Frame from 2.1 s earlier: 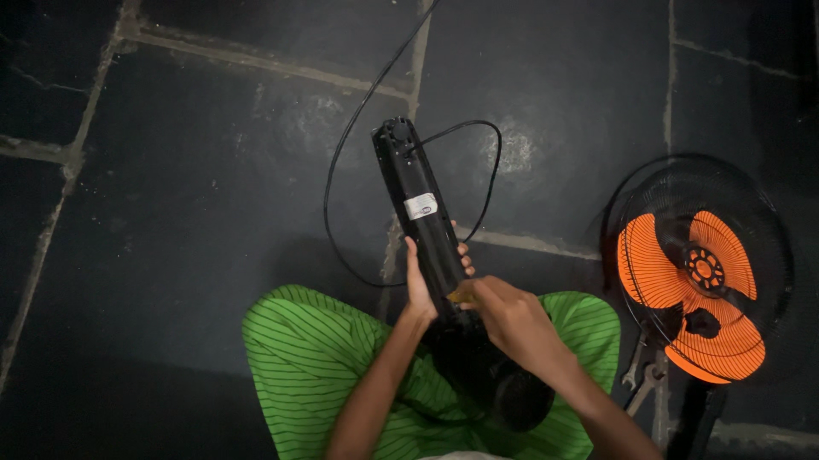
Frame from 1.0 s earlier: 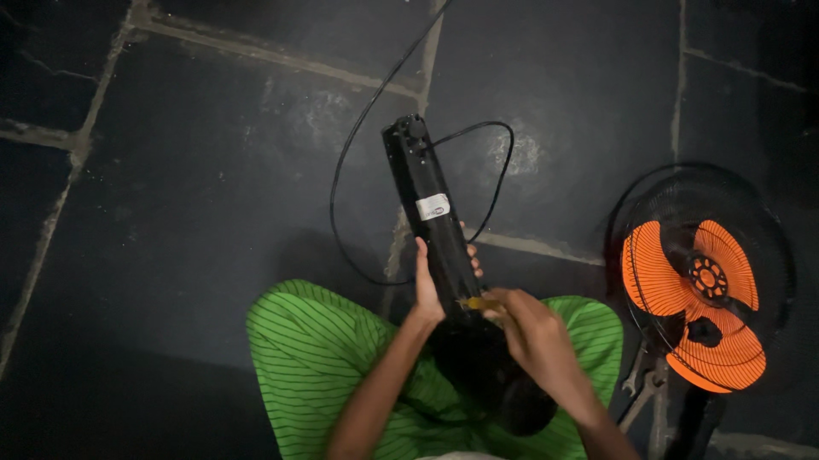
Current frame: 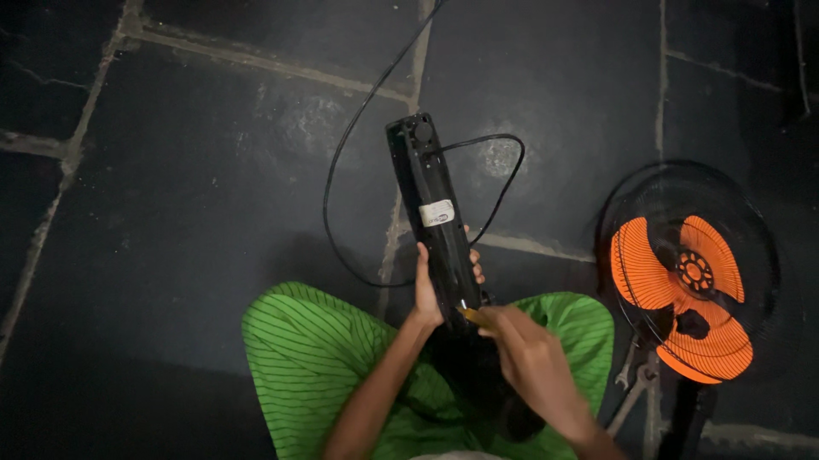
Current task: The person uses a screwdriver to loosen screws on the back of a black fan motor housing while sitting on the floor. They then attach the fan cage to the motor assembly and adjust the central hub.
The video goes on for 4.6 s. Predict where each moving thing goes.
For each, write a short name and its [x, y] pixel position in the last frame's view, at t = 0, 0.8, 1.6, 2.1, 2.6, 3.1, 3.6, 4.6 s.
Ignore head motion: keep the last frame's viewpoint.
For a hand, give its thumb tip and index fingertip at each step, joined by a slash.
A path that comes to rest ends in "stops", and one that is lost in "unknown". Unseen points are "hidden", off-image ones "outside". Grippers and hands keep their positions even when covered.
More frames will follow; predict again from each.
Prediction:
yellow-handled screwdriver: [475, 317] [471, 310] [485, 317] [480, 316] [477, 315] [475, 312] [474, 311] [536, 304]
right hand: [495, 331]/[483, 313] [466, 318]/[476, 276] [511, 334]/[500, 315] [500, 335]/[493, 317] [496, 333]/[487, 316] [489, 332]/[484, 322] [476, 327]/[489, 316] [567, 319]/[556, 310]

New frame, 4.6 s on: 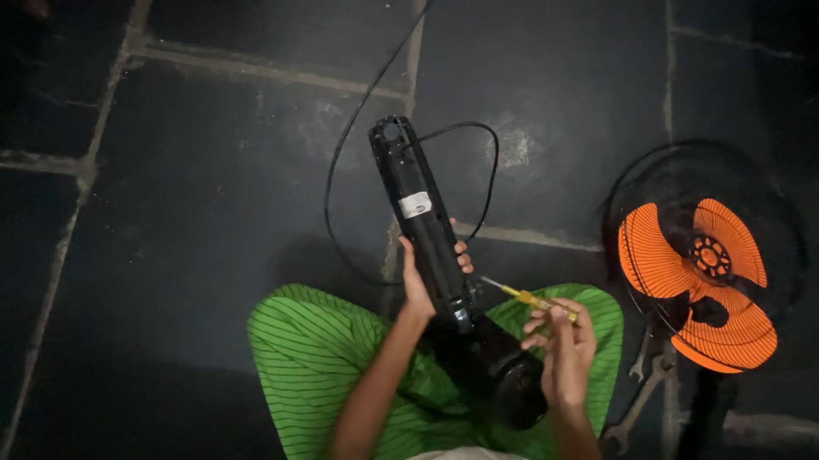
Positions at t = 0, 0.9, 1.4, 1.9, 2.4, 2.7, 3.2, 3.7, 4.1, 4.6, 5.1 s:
black fan motor and control housing: [445, 281] [445, 294] [452, 298] [451, 296] [453, 294] [452, 294] [450, 291] [451, 295] [451, 283] [447, 278] [438, 268]
yellow-handled screwdriver: [527, 298] [519, 334] [472, 356] [460, 355] [461, 353] [460, 352] [462, 346] [467, 340] hidden hidden hidden
left hand: [398, 236]/[452, 222] [407, 244]/[464, 236] [411, 246]/[468, 240] [408, 245]/[467, 237] [412, 245]/[471, 236] [412, 246]/[471, 237] [411, 244]/[465, 233] [413, 246]/[471, 238] [411, 241]/[459, 226] [398, 230]/[445, 243] [389, 229]/[423, 233]
right hand: [558, 311]/[549, 303] [549, 343]/[540, 334] [482, 377]/[483, 364] [483, 383]/[463, 363] [487, 382]/[462, 360] [488, 376]/[464, 357] [482, 368]/[465, 353] [471, 359]/[480, 339] [585, 337]/[580, 335] [497, 395]/[532, 333] [522, 348]/[547, 309]

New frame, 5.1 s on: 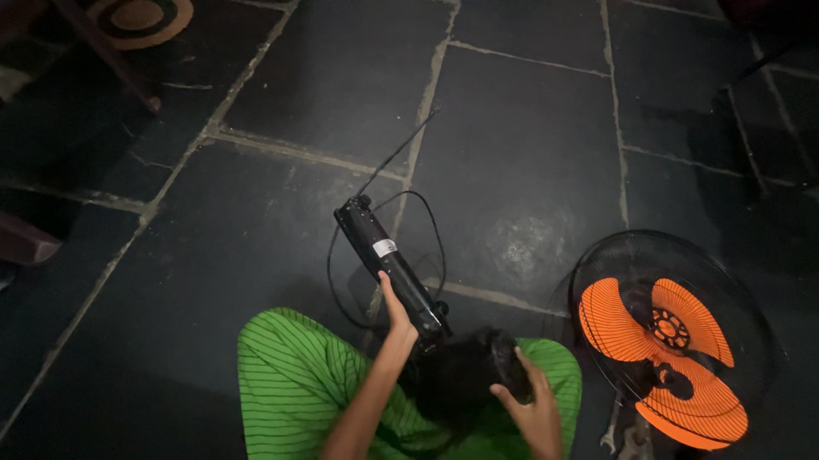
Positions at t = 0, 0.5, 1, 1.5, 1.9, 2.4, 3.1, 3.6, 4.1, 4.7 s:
black fan motor and control housing: [420, 309] [444, 300] [440, 297] [427, 301] [431, 300] [446, 292] [469, 279] [461, 272] [425, 287] [418, 291]
yellow-handled screwdriver: hidden hidden hidden hidden hidden hidden [516, 331] [516, 378] [517, 421] [510, 416]
left hand: [379, 273]/[410, 280] [417, 261]/[438, 269] [424, 268]/[423, 269] [418, 279]/[408, 292] [426, 287]/[415, 284] [455, 290]/[419, 264] [489, 301]/[462, 253] [466, 253]/[438, 243] [427, 265]/[397, 269] [414, 275]/[398, 286]
right hand: [494, 386]/[518, 351] [528, 373]/[546, 371] [497, 375]/[548, 352] [445, 397]/[469, 355] [460, 404]/[477, 363] [479, 384]/[513, 348] [486, 338]/[514, 301] [460, 386]/[516, 333] [468, 387]/[489, 359] [468, 384]/[481, 369]

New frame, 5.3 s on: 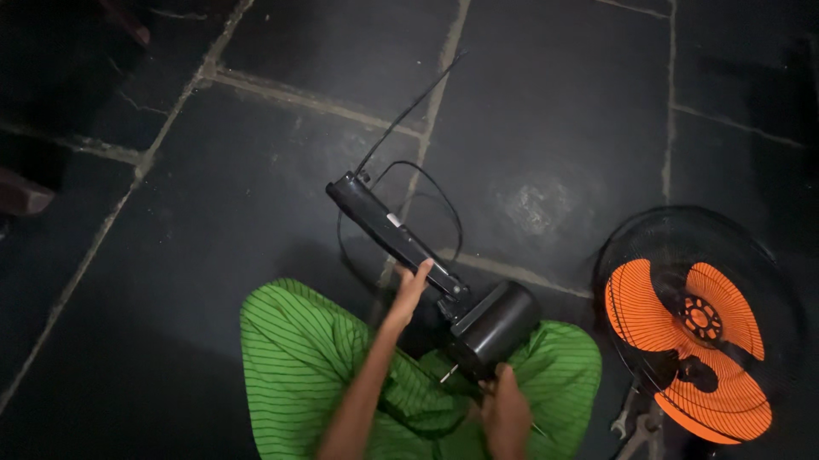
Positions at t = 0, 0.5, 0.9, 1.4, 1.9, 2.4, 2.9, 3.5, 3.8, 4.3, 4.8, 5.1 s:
black fan motor and control housing: [430, 268] [432, 259] [438, 248] [446, 228] [451, 234] [407, 246] [381, 250] [386, 253] [389, 247] stops
yellow-handled screwdriver: [530, 394] [536, 373] [540, 357] hidden hidden hidden hidden [615, 378] hidden hidden hidden hidden
left hand: [426, 263]/[415, 257] [454, 264]/[400, 248] [463, 251]/[406, 241] [462, 242]/[408, 230] [429, 224]/[422, 219] [387, 234]/[388, 242] [363, 240]/[360, 235] [401, 264]/[399, 254] [426, 301]/[400, 268] [404, 267]/[397, 269] [401, 266]/[394, 252] [413, 281]/[395, 268]
right hand: [485, 390]/[496, 371] [490, 383]/[507, 365] [520, 352]/[533, 336] [550, 281]/[555, 260] [560, 268]/[567, 264] [537, 248]/[532, 255] [515, 245]/[515, 254] [599, 334]/[603, 313] [627, 419]/[648, 409] [602, 429]/[620, 427] [610, 430]/[626, 430] [631, 411]/[647, 418]

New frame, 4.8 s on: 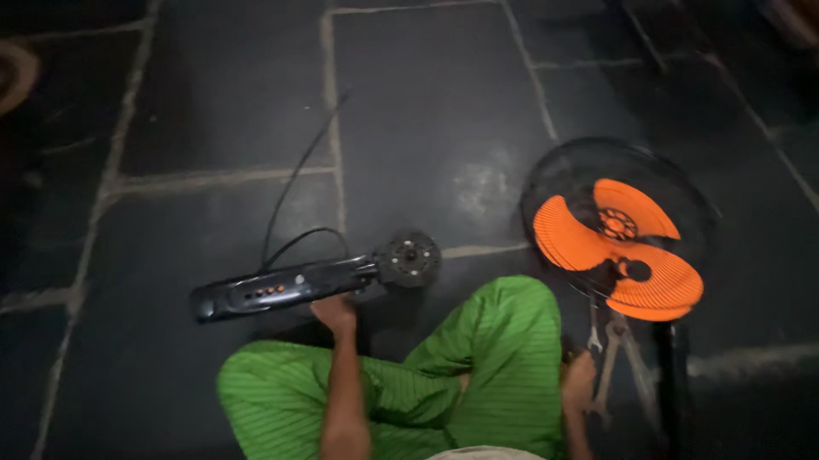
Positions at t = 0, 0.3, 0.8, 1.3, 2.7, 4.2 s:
black wire rear fan cage with open hub: [617, 225] [617, 225] [607, 222] [607, 223] [433, 170] [434, 168]
star-shaped locking nut: hidden hidden hidden hidden [465, 207] [448, 220]
left hand: [344, 287]/[333, 277] [360, 297]/[340, 291] [362, 299]/[353, 296] [364, 303]/[355, 300] [360, 314]/[358, 308] [370, 313]/[365, 306]
right hand: [570, 353]/[581, 347] [576, 329]/[591, 329] [597, 274]/[592, 278] [589, 286]/[606, 283] [451, 227]/[464, 218] [443, 217]/[452, 196]

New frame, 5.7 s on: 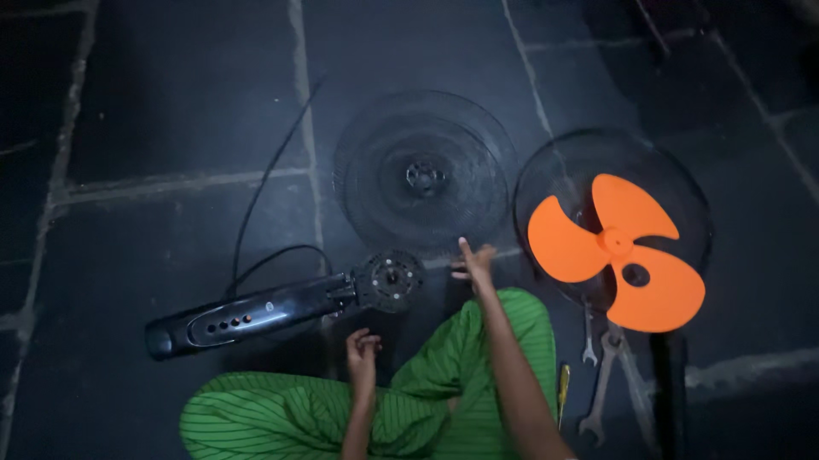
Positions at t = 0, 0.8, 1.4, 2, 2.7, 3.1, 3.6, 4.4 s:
black wire rear fan cage with open hub: [425, 176] [419, 152] [429, 168] [440, 155] [392, 185] [370, 237] [389, 273] [399, 280]
left hand: [369, 334]/[367, 324] [368, 335]/[367, 328] [349, 340]/[359, 328] [416, 318]/[398, 289] [417, 314]/[400, 279] [412, 325]/[398, 292] [250, 411]/[274, 356] [309, 394]/[296, 352]
right hand: [460, 235]/[487, 241] [465, 233]/[457, 227] [481, 291]/[488, 268] [488, 277]/[493, 260] [459, 324]/[461, 295] [458, 369]/[457, 338] [486, 388]/[480, 356] [494, 387]/[489, 355]

